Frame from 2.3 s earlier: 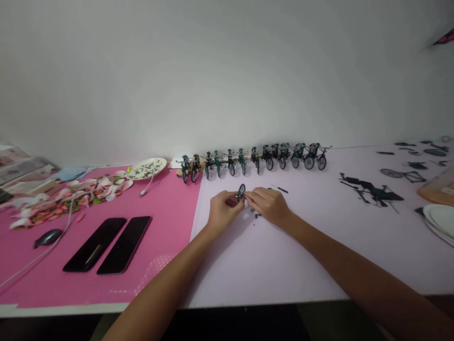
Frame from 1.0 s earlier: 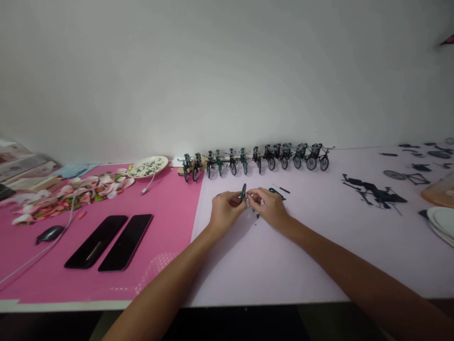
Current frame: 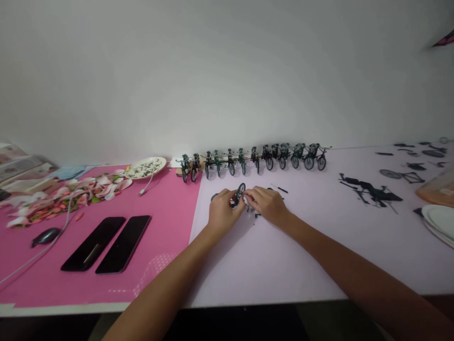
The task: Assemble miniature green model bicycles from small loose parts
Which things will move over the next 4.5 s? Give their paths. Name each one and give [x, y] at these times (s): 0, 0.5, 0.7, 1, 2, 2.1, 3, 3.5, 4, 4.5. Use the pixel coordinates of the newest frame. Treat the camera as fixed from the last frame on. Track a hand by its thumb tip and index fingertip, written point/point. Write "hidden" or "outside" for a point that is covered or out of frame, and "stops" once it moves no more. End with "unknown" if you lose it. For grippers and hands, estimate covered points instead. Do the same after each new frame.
left hand: [240, 199]/[241, 201] [241, 198]/[243, 197] [241, 198]/[243, 197] [241, 198]/[242, 195] [242, 199]/[241, 190] [242, 199]/[242, 190] [243, 200]/[243, 193] [242, 201]/[243, 192] [244, 200]/[246, 200] [244, 201]/[246, 198]

